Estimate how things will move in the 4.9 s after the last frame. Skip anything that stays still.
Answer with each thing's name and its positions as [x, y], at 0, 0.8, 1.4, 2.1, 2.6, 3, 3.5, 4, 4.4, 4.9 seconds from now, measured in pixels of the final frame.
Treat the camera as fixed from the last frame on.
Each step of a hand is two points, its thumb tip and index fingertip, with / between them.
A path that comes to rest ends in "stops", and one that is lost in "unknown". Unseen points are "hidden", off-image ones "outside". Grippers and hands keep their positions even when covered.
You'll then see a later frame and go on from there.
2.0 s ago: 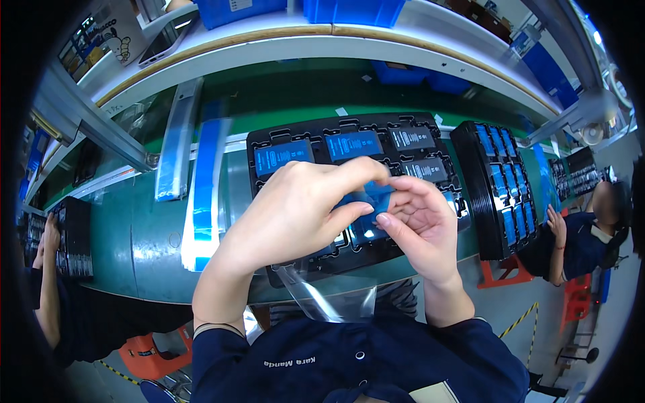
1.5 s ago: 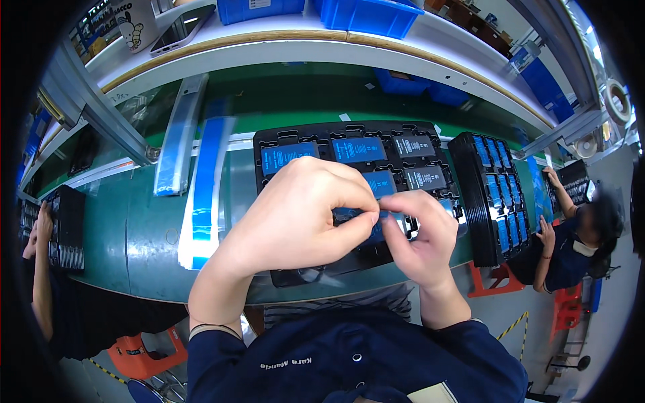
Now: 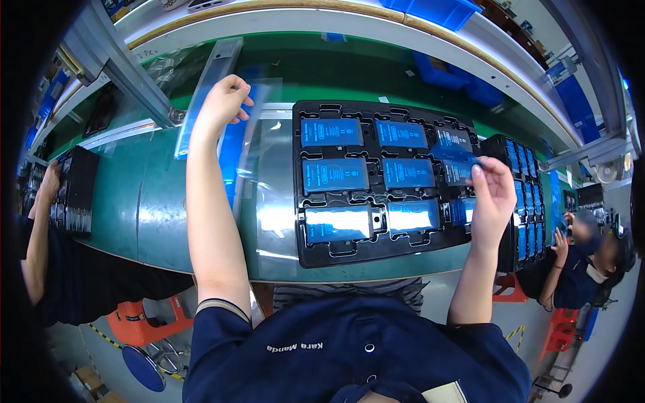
small blue protective film: [453, 159] [459, 172] [454, 173] [454, 175] [451, 175] [452, 175] [459, 174] [466, 172] stops
long clear strip with blue films: [233, 151] [233, 151] [233, 151] [233, 151] [233, 151] [231, 148] [287, 97] [227, 136] [227, 159] [188, 120]
left hand: [249, 86]/[248, 90] [263, 94]/[249, 84] [213, 187]/[204, 170] [221, 210]/[218, 176] [218, 214]/[216, 175] [211, 203]/[210, 178] [293, 111]/[295, 95] [204, 173]/[200, 160] [214, 196]/[208, 190] [166, 150]/[155, 146]
right hand: [476, 170]/[480, 159] [477, 171]/[481, 160] [471, 173]/[473, 162] [471, 172]/[472, 163] [467, 178]/[468, 165] [467, 176]/[467, 162] [433, 181]/[434, 171] [416, 192]/[416, 181] stops

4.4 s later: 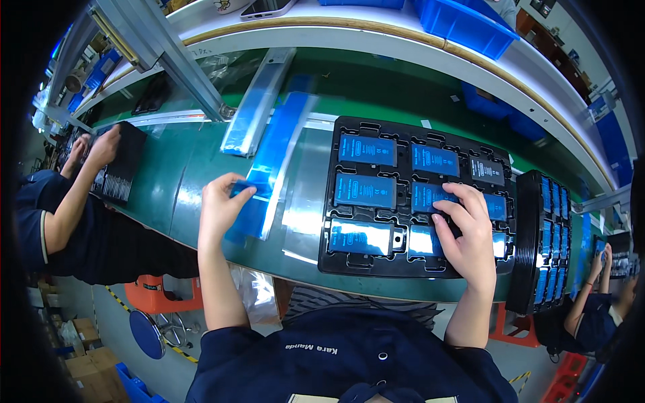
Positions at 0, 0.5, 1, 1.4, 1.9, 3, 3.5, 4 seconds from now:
long clear strip with blue films: [267, 161] [233, 120] [391, 153] [455, 146] [418, 102] [409, 94] stops
small blue protective film: hidden hidden [442, 200] [489, 204] [485, 168] [481, 171] stops
left hand: [251, 193]/[246, 187] [210, 145]/[200, 139] [410, 206]/[423, 201] [438, 201]/[412, 198] [413, 138]/[411, 161] [395, 127]/[396, 159] [397, 127]/[396, 159] [400, 130]/[404, 153]
right hand: [440, 219]/[442, 207] [438, 219]/[441, 207] [443, 222]/[459, 203] [502, 218]/[506, 205] [499, 168]/[504, 158] [496, 172]/[500, 165] [494, 172]/[499, 163] [489, 179]/[496, 158]

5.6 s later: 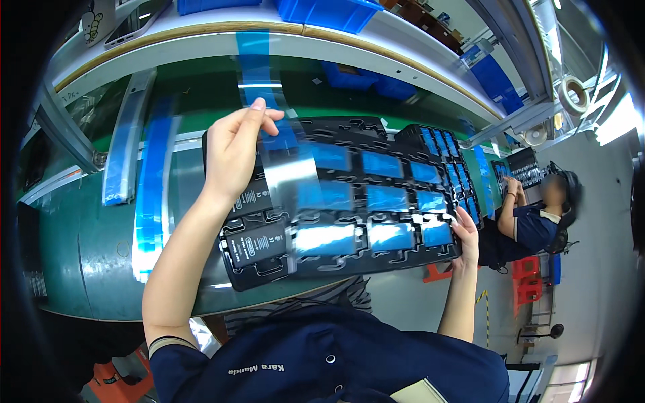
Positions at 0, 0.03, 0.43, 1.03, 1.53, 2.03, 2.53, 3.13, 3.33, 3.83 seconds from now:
black plastic battery tray: [383, 198] [394, 199] [450, 196] [458, 213] [463, 190] [459, 179] stops
small blue protective film: [430, 201] [438, 204] [465, 205] [472, 221] [476, 191] [470, 177] stops
long clear strip with blue films: [270, 113] [270, 112] [273, 99] [274, 102] [278, 103] [277, 107] [280, 105] [277, 105] [277, 105] hidden
small blue protective film: [424, 173] [432, 176] [457, 176] [465, 191] [466, 158] [458, 145] stops
left hand: [259, 100]/[271, 134] [262, 104]/[272, 137] [266, 111]/[273, 146] [267, 116]/[273, 150] [268, 117]/[273, 152] [269, 120]/[273, 154] [272, 121]/[274, 156] stops
right hand: [452, 223]/[455, 205] [456, 226]/[459, 209] [478, 251]/[484, 242] [483, 259]/[488, 253] [474, 243]/[486, 241] [466, 229]/[480, 229] [460, 233]/[474, 232] stops

